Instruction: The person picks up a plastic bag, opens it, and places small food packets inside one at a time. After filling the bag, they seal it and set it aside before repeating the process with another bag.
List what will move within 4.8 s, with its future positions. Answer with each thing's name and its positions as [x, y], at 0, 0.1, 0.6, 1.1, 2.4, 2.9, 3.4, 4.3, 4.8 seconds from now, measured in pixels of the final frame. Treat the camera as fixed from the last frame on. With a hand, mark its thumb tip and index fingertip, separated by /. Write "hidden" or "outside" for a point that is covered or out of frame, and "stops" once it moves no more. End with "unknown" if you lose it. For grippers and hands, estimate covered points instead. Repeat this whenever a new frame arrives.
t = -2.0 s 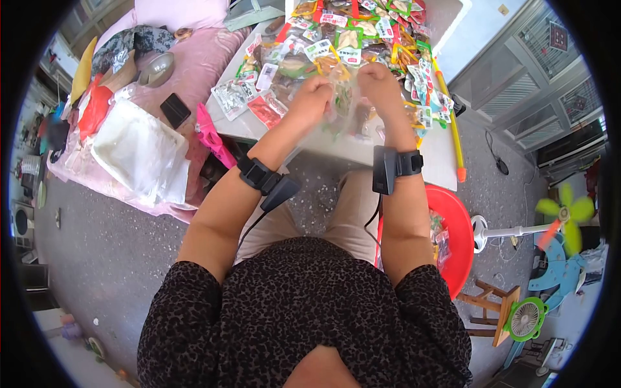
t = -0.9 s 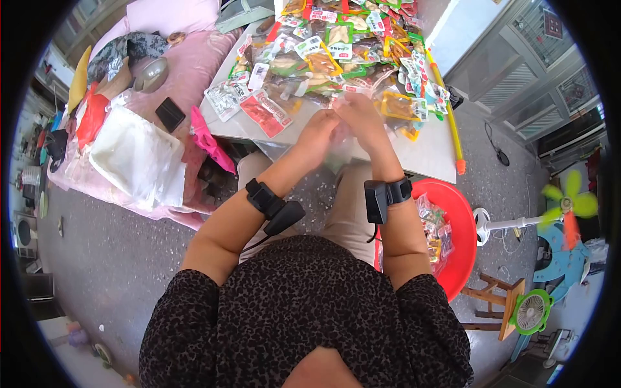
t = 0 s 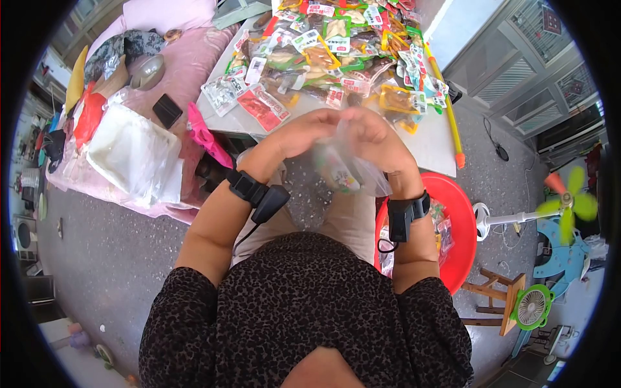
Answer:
clear bag with green snack packets: [342, 167] [332, 182] [326, 182] [402, 194] [419, 270] [427, 279] [431, 266] hidden hidden
left hand: [335, 129]/[347, 119] [331, 143]/[341, 140] [320, 168]/[318, 171] [281, 174]/[281, 174] [275, 182]/[276, 179] [277, 182]/[278, 179] [278, 182]/[278, 179] [161, 148]/[157, 145] [140, 159]/[138, 161]
right hand: [351, 146]/[340, 114] [352, 159]/[339, 130] [339, 176]/[339, 167] [428, 195]/[426, 197] [405, 282]/[408, 283] [440, 280]/[438, 281] [421, 272]/[420, 273] [357, 185]/[358, 177] [357, 184]/[358, 178]

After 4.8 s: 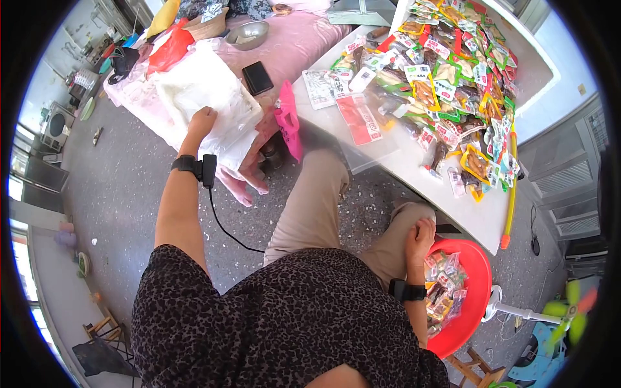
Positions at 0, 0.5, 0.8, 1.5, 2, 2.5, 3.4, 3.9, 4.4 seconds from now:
clear zip bag: hidden [238, 110] [300, 154] [339, 192] [350, 191] [345, 185] [362, 164] [374, 130] [376, 135]
dark snack packet with red-white label: [440, 153] [440, 153] [440, 153] [440, 153] [440, 153] [440, 153] [440, 153] [439, 150] [436, 171]
left hand: [215, 112]/[212, 113] [227, 97]/[227, 100] [325, 168]/[323, 170] [356, 220]/[355, 214] [357, 209]/[357, 213] [363, 221]/[362, 211] [356, 176]/[362, 166] [387, 159]/[385, 156] [392, 161]/[389, 160]
right hand: [416, 228]/[419, 223] [417, 228]/[421, 222] [384, 213]/[387, 208] [365, 209]/[363, 211] [373, 209]/[371, 212] [366, 214]/[364, 214] [383, 184]/[384, 183] [423, 171]/[430, 168] [435, 199]/[440, 189]

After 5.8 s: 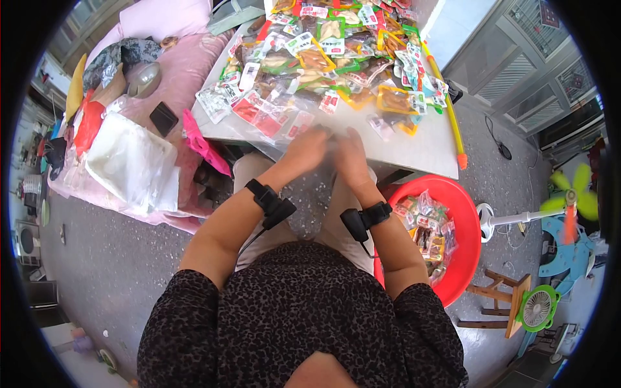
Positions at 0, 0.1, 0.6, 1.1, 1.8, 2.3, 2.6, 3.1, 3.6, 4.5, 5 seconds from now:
clear zip bag: [289, 126] [289, 125] [291, 124] [290, 121] [291, 120] [290, 120] [289, 121] [290, 125] [283, 127] [277, 137] [273, 136]
dark snack packet with red-white label: [327, 139] [321, 131] [306, 128] [288, 121] [289, 121] [289, 121] [288, 120] [289, 123] [282, 122] [281, 129] [277, 128]
dark snack packet with red-white label: hidden hidden hidden hidden hidden [405, 111] [367, 142] [339, 164] [326, 167] [277, 149] [273, 147]
left hand: [325, 141]/[326, 137] [323, 142]/[324, 138] [326, 146]/[327, 143] [318, 144]/[319, 141] [317, 144]/[317, 141] [317, 143]/[317, 140] [318, 139]/[318, 137] [326, 142]/[325, 140] [315, 139]/[316, 137] [321, 146]/[321, 142] [314, 135]/[314, 133]
right hand: [342, 150]/[340, 137] [348, 145]/[354, 130] [341, 141]/[346, 133] [364, 130]/[377, 117] [390, 125]/[390, 120] [399, 115]/[399, 115] [379, 136]/[378, 137] [345, 150]/[341, 146] [359, 159]/[346, 154] [312, 153]/[312, 152] [331, 108]/[339, 106]

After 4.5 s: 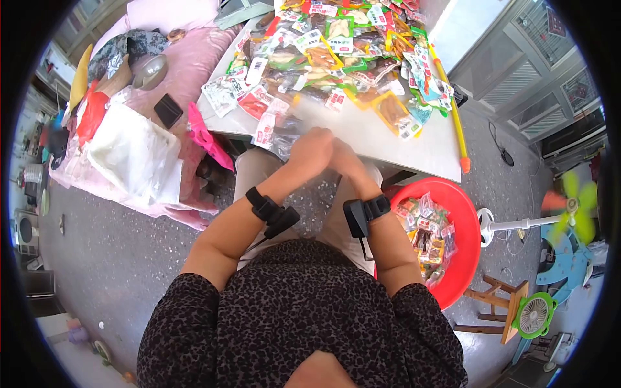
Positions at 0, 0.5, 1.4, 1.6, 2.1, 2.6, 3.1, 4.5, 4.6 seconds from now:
clear zip bag: [283, 133] [279, 131] [282, 131] [281, 130] [282, 130] [279, 135] [286, 136] [330, 178] [330, 197]
slim dark snack packet with red-white label: hidden hidden [362, 119] [362, 119] [366, 121] [356, 157] [317, 140] hidden hidden
left hand: [326, 143]/[327, 139] [320, 132]/[320, 130] [323, 131]/[324, 132] [324, 129]/[324, 131] [324, 130]/[325, 130] [326, 133]/[325, 131] [330, 148]/[328, 145] [328, 154]/[329, 155] [333, 172]/[335, 174]
right hand: [318, 150]/[317, 149] [338, 106]/[345, 104] [385, 91]/[390, 87] [377, 109]/[385, 105] [367, 143]/[376, 137] [380, 171]/[373, 157] [343, 146]/[339, 138] [351, 161]/[349, 153] [341, 174]/[338, 166]

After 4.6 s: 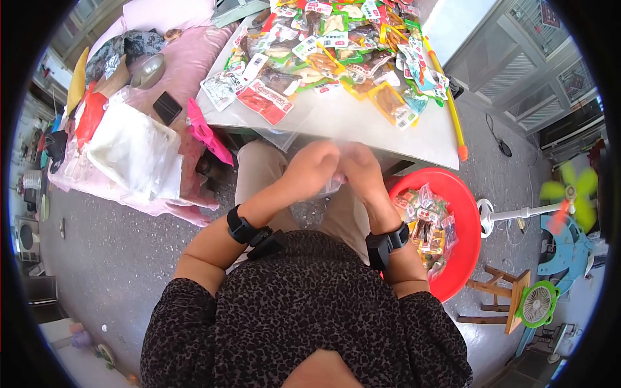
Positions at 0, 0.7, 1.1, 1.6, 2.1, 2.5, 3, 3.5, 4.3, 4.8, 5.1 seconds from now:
clear zip bag: [330, 182] [341, 192] [335, 196] [321, 199] [310, 192] [308, 202] [389, 179] [414, 239] [410, 266] hidden hidden
left hand: [332, 158]/[334, 159] [343, 187]/[344, 186] [340, 182]/[340, 176] [326, 177]/[327, 175] [305, 163]/[306, 162] [298, 177]/[302, 176] [274, 165]/[277, 162] [256, 168]/[257, 162] [259, 168]/[261, 163] [255, 168]/[255, 163] [214, 158]/[212, 153]
right hand: [340, 159]/[337, 152] [340, 164]/[338, 173] [342, 173]/[341, 176] [338, 183]/[338, 176] [333, 197]/[334, 183] [334, 202]/[336, 196] [420, 187]/[418, 187] [424, 238]/[421, 240] [445, 282]/[443, 285] [425, 194]/[424, 193] [366, 170]/[368, 163]

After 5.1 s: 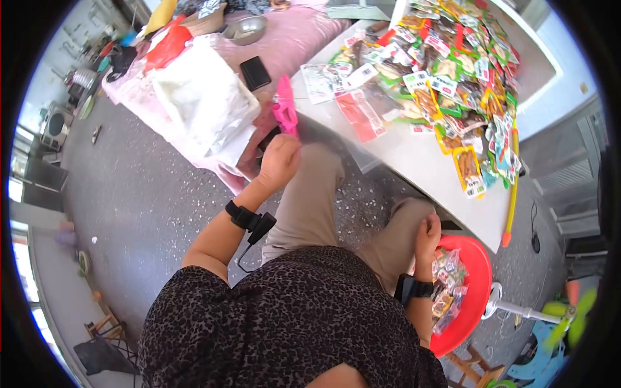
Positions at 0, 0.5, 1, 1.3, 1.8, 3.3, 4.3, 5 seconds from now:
clear zip bag: hidden hidden [221, 107] [279, 110] [336, 171] [347, 167] [380, 128] [384, 134]
left hand: [296, 151]/[297, 145] [212, 103]/[206, 99] [213, 91]/[213, 93] [293, 129]/[293, 133] [356, 201]/[356, 195] [346, 196]/[351, 187] [399, 155]/[394, 154] [407, 161]/[402, 159]
right hand: [425, 222]/[429, 216] [419, 220]/[422, 215] [419, 221]/[422, 216] [399, 208]/[403, 204] [366, 191]/[361, 193] [365, 193]/[359, 192] [481, 196]/[486, 197] [480, 195]/[480, 187]

